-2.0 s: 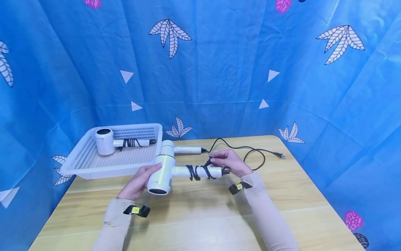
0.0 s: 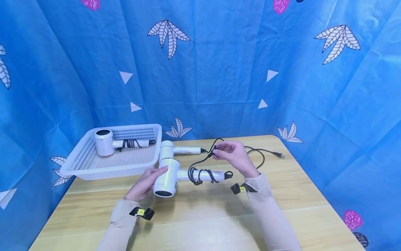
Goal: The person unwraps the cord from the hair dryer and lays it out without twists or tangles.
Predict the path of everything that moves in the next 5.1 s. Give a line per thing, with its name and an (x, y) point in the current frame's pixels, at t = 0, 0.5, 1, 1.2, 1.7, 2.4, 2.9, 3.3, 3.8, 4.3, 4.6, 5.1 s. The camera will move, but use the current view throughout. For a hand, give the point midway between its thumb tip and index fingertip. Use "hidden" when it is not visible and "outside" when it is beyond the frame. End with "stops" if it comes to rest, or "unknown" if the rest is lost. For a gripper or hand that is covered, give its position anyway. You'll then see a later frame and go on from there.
white hair dryer with black cord: (174, 176) (173, 176) (171, 173) (171, 173) (168, 170) (166, 169) (165, 167) (166, 169) (167, 172) (170, 174) (171, 176) (173, 176)
left hand: (165, 171) (164, 171) (162, 169) (161, 169) (159, 167) (156, 165) (154, 165) (155, 165) (159, 167) (161, 170) (162, 172) (163, 172)
right hand: (211, 151) (209, 153) (207, 164) (206, 168) (205, 178) (205, 184) (206, 183) (209, 176) (214, 163) (218, 154) (220, 149) (223, 145)

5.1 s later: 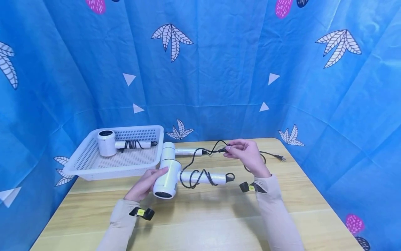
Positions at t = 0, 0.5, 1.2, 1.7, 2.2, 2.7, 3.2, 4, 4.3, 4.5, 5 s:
right hand: (225, 147) (224, 150) (221, 165) (221, 174) (222, 178) (226, 177) (230, 172) (232, 155) (232, 149) (231, 144) (226, 127)

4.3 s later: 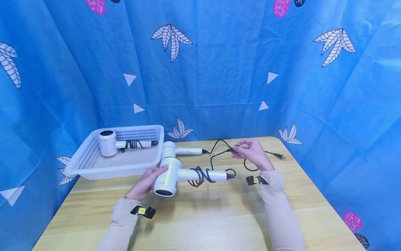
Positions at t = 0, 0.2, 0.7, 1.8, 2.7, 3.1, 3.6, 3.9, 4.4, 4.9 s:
left hand: (166, 170) (167, 171) (168, 173) (163, 167) stops
right hand: (232, 148) (231, 142) (226, 125) (224, 144) (234, 160) (237, 158) (230, 158) (213, 173) (205, 178) (214, 171)

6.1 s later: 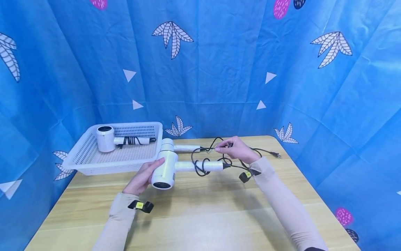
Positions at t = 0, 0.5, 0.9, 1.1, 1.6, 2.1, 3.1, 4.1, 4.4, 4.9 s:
right hand: (213, 150) (212, 149) (212, 150) (212, 153) (211, 165) (214, 173) (211, 186) (216, 173) (220, 166) (219, 157)

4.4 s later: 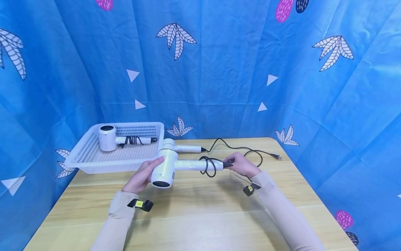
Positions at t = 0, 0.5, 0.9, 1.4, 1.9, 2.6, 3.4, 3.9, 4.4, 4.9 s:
right hand: (222, 167) (220, 157) (221, 151) (222, 145) (222, 144) (223, 153) (222, 175) (223, 180) (225, 180) (227, 169)

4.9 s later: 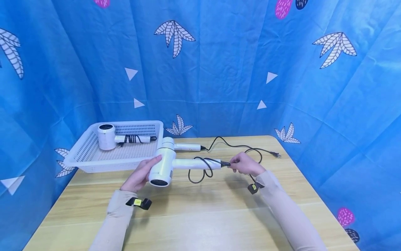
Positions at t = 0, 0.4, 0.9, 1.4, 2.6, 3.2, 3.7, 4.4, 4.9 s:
white hair dryer with black cord: (169, 165) (170, 167) (171, 168) (171, 168) (169, 166) (168, 166) (168, 165) (170, 169) (172, 173)
right hand: (226, 168) (226, 153) (226, 138) (223, 129) (225, 152) (225, 169) (229, 169) (237, 144) (246, 120)

